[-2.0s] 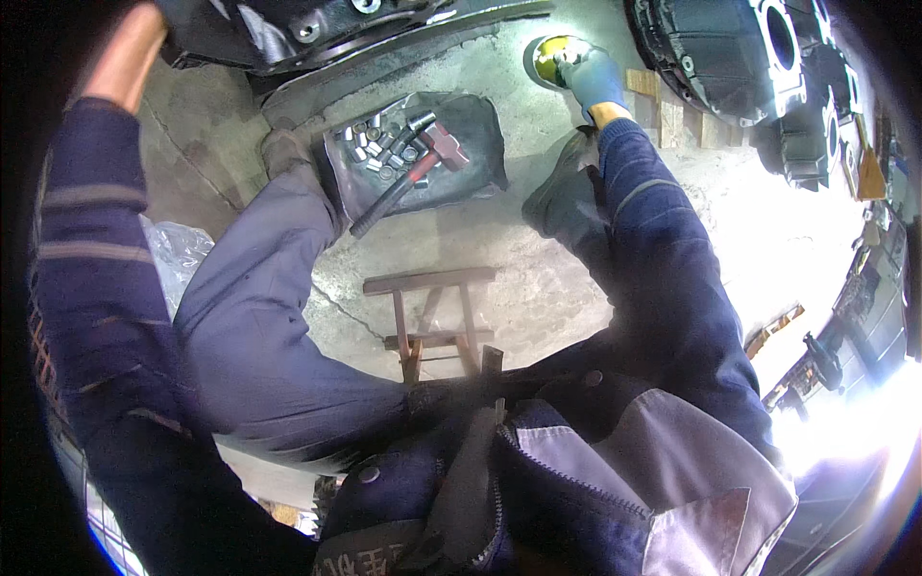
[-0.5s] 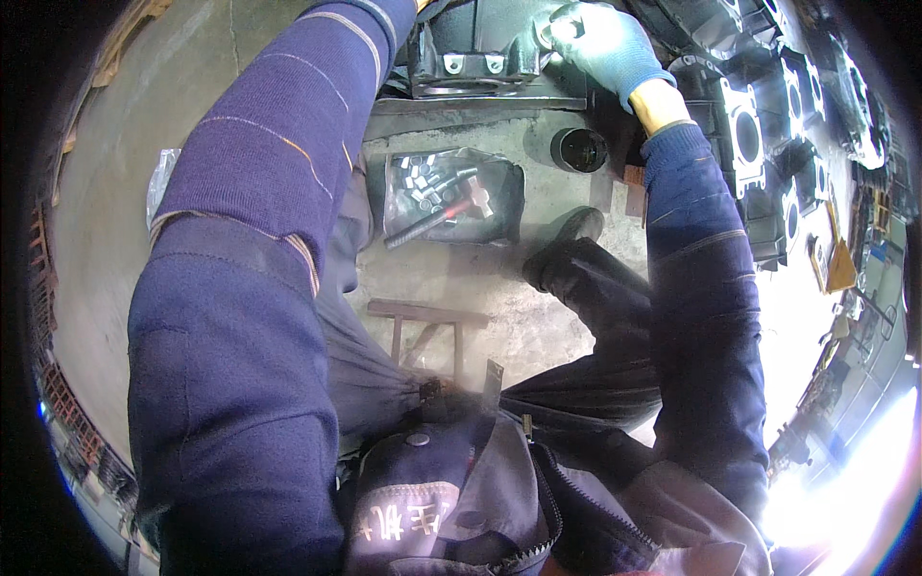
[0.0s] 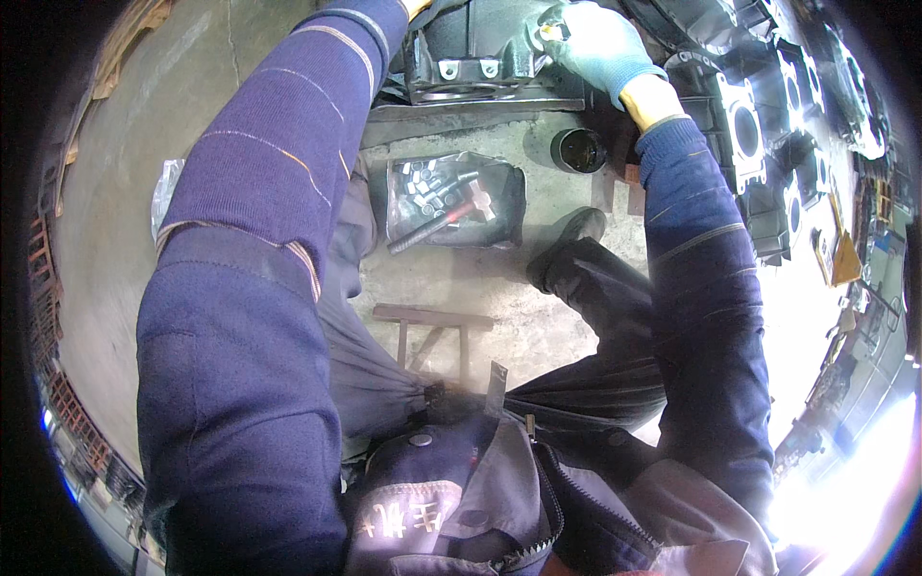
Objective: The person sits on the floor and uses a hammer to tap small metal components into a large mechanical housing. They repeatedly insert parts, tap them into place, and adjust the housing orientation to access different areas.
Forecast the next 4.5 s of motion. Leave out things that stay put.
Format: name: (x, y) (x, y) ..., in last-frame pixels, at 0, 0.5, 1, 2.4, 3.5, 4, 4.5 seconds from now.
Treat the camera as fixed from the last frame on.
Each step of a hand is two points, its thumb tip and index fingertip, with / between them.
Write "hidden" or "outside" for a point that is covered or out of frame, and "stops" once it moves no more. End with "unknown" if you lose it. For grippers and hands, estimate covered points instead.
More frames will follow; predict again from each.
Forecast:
right hand: (551, 29)/(568, 39) (555, 34)/(568, 39) (547, 121)/(561, 116) (530, 43)/(552, 24) (527, 70)/(566, 56) (439, 215)/(432, 231) (453, 213)/(444, 211)

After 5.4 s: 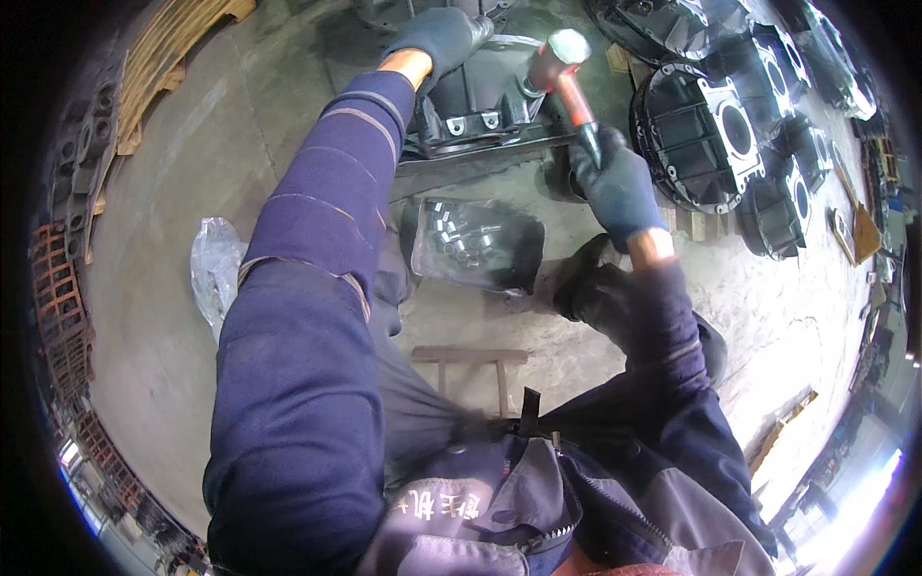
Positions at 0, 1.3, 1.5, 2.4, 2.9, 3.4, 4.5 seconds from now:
red-handled hammer: (572, 98) (509, 236) (469, 259) (472, 267) (472, 267) (472, 267) hidden
cylindrical steel driver punch: (486, 224) (486, 224) (486, 224) (545, 191) (550, 68) hidden (538, 86)
right hand: (583, 144)/(599, 128) (507, 267)/(506, 268) (470, 282)/(474, 288) (535, 186)/(541, 185) (544, 79)/(552, 56) (510, 241)/(527, 233) (759, 94)/(750, 83)

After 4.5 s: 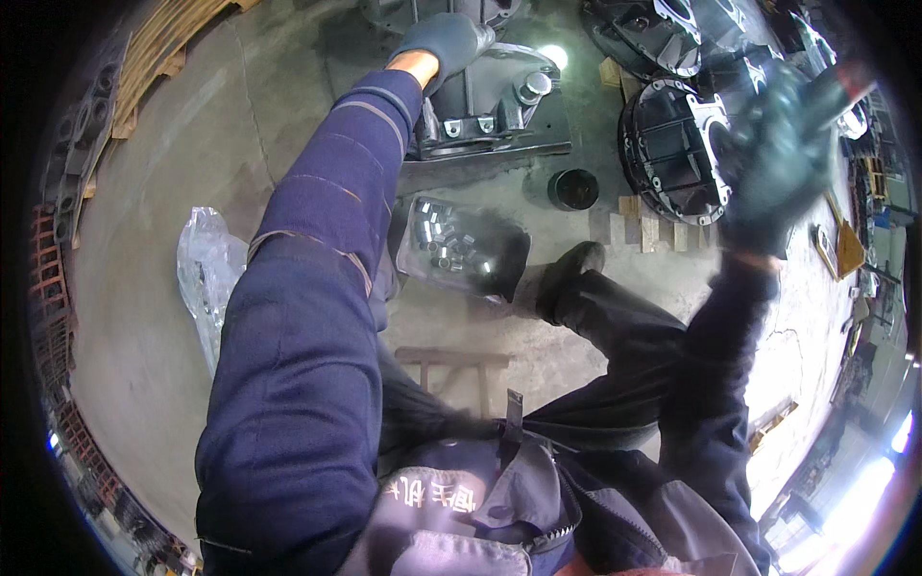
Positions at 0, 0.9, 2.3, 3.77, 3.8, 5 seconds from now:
red-handled hammer: (841, 86) (695, 36) (597, 104) (582, 120) (585, 122) (584, 183)
right hand: (743, 107)/(735, 98) (687, 90)/(690, 96) (626, 149)/(639, 140) (614, 139)/(627, 127) (611, 153)/(624, 144) (557, 234)/(560, 240)

